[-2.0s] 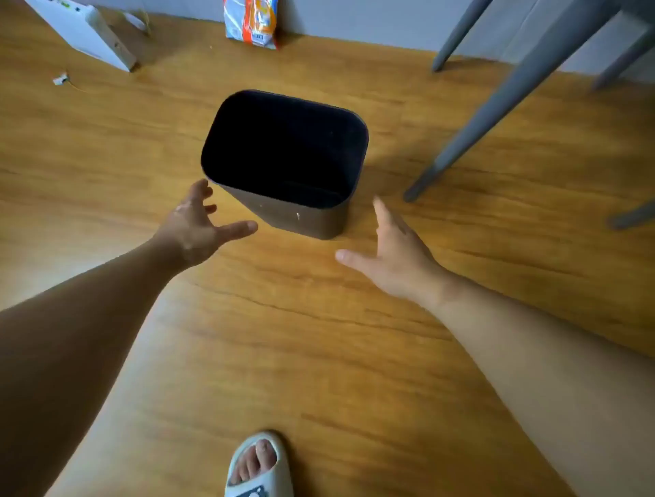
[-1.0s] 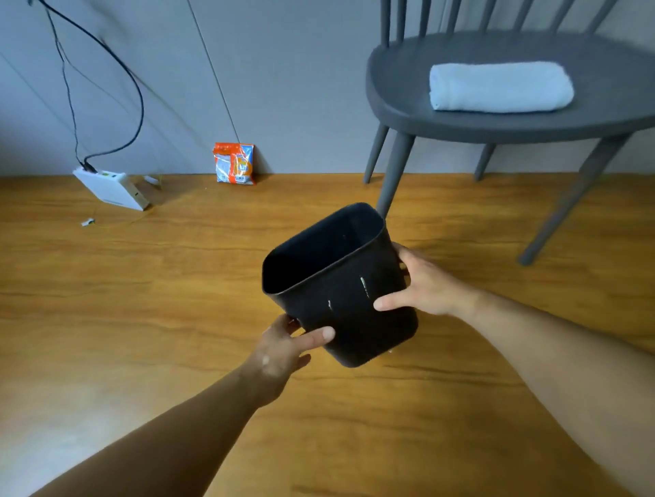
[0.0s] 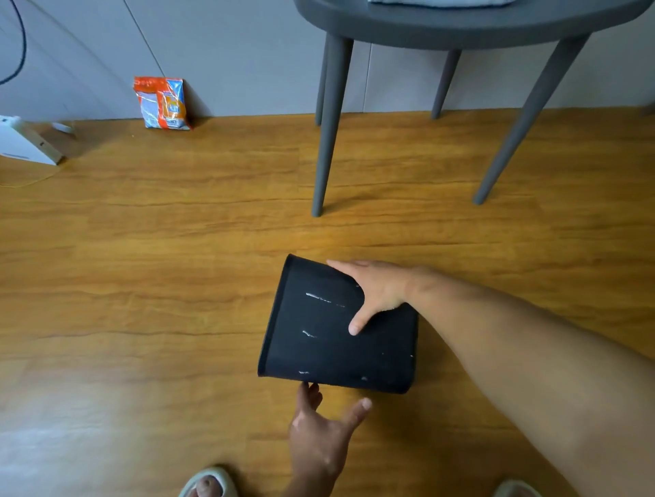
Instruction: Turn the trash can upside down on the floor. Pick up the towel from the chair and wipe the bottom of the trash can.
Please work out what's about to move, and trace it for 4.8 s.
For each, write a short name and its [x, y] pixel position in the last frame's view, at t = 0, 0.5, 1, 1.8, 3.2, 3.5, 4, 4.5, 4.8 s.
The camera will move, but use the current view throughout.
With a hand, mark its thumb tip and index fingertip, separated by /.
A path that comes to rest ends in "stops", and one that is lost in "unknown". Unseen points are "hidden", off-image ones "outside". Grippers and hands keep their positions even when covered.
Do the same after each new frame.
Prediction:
black plastic trash can: [340, 328] [344, 326] [347, 321] [357, 327] hidden hidden hidden hidden [367, 290]
folded white towel: [442, 2] [442, 2] [442, 2] [442, 2] [421, 2] [420, 3] [421, 32] [434, 58] [395, 180]
left hand: [375, 403]/[312, 371] [349, 402]/[276, 349] [325, 352]/[268, 286] [329, 353]/[265, 282] [436, 26]/outside outside [388, 50]/outside [417, 30]/outside [361, 164]/[374, 131]
right hand: [353, 333]/[329, 257] [376, 332]/[366, 247] [379, 339]/[416, 306] [392, 354]/[417, 268] [455, 10]/outside outside [472, 29]/outside [535, 38]/outside [482, 164]/[475, 129]

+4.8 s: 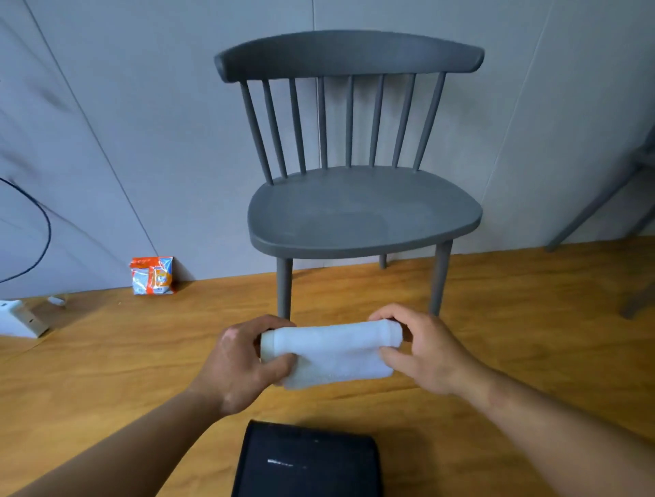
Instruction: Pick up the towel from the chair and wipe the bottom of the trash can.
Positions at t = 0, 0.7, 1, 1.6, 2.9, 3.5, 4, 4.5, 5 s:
black plastic trash can: [308, 466] [308, 466] [308, 466] outside outside outside outside stops
folded white towel: [332, 353] [324, 492] [321, 495] [318, 490] [367, 481] outside outside outside [368, 479]
left hand: [289, 360]/[295, 336] outside outside [269, 490]/[244, 441] [254, 495]/[241, 456] outside/[239, 460] outside/[240, 464] outside/[241, 463] [259, 496]/[244, 459]
right hand: [381, 351]/[369, 328] [326, 425]/[328, 402] [323, 443]/[332, 407] outside/[312, 442] [354, 471]/[357, 429] outside/[331, 451] outside/[291, 493] outside/[306, 479] [350, 473]/[355, 432]

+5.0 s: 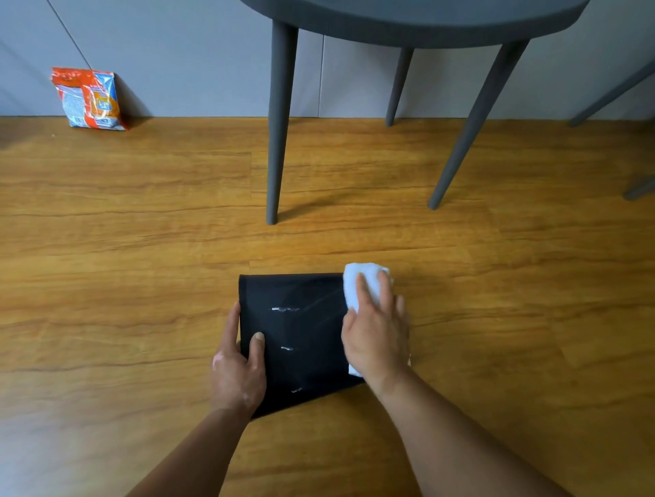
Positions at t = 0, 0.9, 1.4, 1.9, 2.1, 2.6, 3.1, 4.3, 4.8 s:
folded white towel: [369, 318] [292, 346] [290, 321] [301, 307] [296, 352] [331, 315] [373, 298] [357, 305] [355, 308]
left hand: [255, 329]/[236, 297] [251, 336]/[238, 302] [243, 339]/[238, 304] [255, 334]/[240, 305] [249, 336]/[240, 309] [250, 337]/[242, 309] [251, 338]/[242, 310] [258, 332]/[239, 304] [264, 354]/[235, 310]
right hand: [351, 313]/[359, 277] [282, 363]/[271, 320] [278, 327]/[269, 284] [283, 303]/[280, 264] [290, 367]/[271, 329] [310, 316]/[316, 278] [362, 287]/[369, 258] [344, 296]/[343, 262] [345, 303]/[339, 266]

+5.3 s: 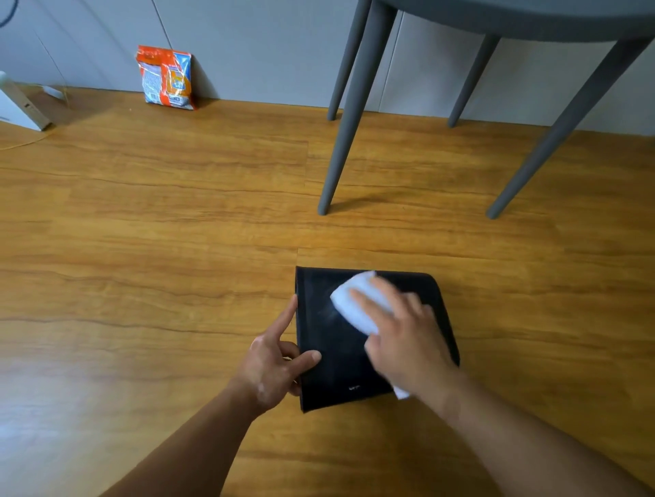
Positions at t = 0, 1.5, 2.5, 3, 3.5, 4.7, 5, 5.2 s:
folded white towel: [380, 327] [405, 311] [341, 339] [355, 320] [425, 317] [436, 317] [350, 328] [419, 336]
left hand: [319, 353]/[295, 291] [317, 351]/[302, 283] [318, 353]/[304, 285] [317, 352]/[305, 285] [320, 351]/[308, 282] stops
right hand: [378, 336]/[358, 289] [400, 307]/[392, 267] [332, 357]/[310, 312] [336, 327]/[331, 276] [408, 310]/[414, 270] [426, 303]/[436, 269] [336, 336]/[320, 285] [412, 345]/[399, 298]

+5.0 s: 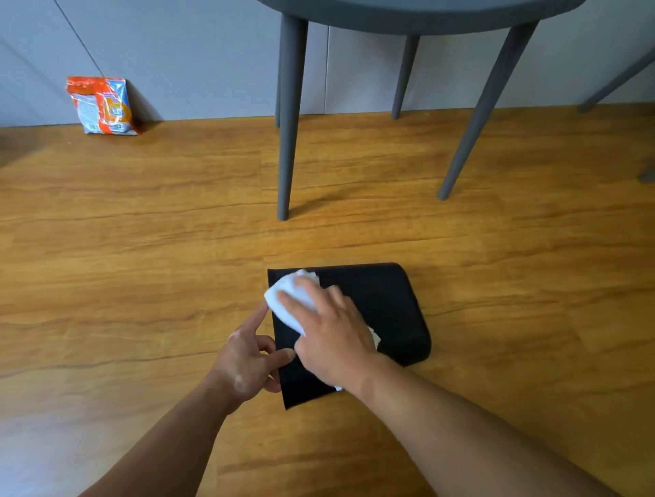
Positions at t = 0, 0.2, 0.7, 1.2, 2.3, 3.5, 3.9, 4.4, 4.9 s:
black plastic trash can: [347, 328] [347, 327] [347, 329] [346, 328] [346, 331] [368, 334] stops
folded white towel: [316, 324] [383, 320] [331, 347] [333, 346] [406, 328] [433, 323] [371, 331] [337, 337] [456, 313]
left hand: [294, 354]/[272, 294] [293, 354]/[274, 290] [292, 355]/[272, 292] [292, 357]/[273, 293] [291, 354]/[273, 290] [318, 375]/[298, 307] [312, 370]/[292, 308] [312, 380]/[300, 311] [321, 368]/[295, 305]
right hand: [305, 334]/[282, 288] [378, 329]/[360, 287] [322, 365]/[302, 321] [314, 367]/[314, 316] [397, 333]/[395, 294] [425, 319]/[425, 287] [357, 332]/[357, 291] [319, 356]/[319, 306] [450, 298]/[456, 268]

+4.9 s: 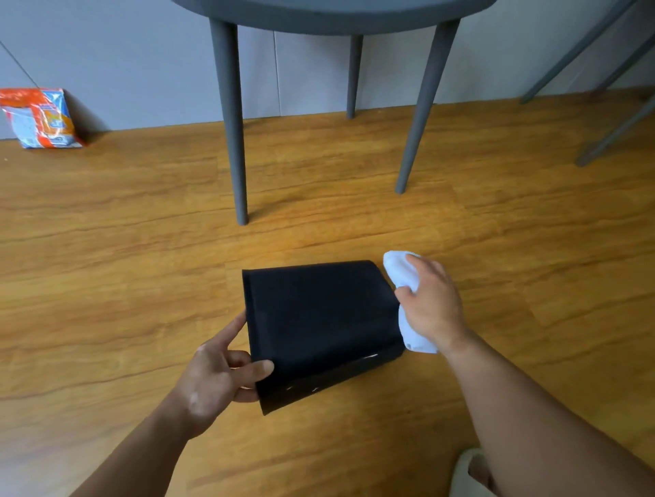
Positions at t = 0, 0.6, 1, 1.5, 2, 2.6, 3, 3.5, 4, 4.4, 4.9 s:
black plastic trash can: [321, 329] [306, 303] [296, 312] [298, 322] [301, 324] [309, 331] [307, 329] [308, 332] [310, 330] stops
folded white towel: [412, 300] [397, 261] [389, 269] [358, 293] [363, 295] [378, 302] [291, 333] [352, 316] [392, 316] [342, 326] [267, 335]
left hand: [278, 367]/[252, 308] [252, 311]/[241, 275] [233, 321]/[227, 269] [233, 337]/[220, 280] [235, 336]/[212, 280] [241, 343]/[219, 290] [243, 342]/[220, 291] [245, 343]/[219, 286] [245, 343]/[220, 287] [241, 346]/[223, 285] [241, 356]/[230, 293]
right hand: [405, 287]/[410, 257] [397, 247]/[395, 212] [385, 257]/[382, 219] [342, 287]/[344, 250] [345, 303]/[353, 262] [369, 311]/[371, 272] [271, 375]/[271, 316] [332, 332]/[337, 289] [378, 329]/[384, 291] [333, 359]/[329, 308] [256, 380]/[247, 323]

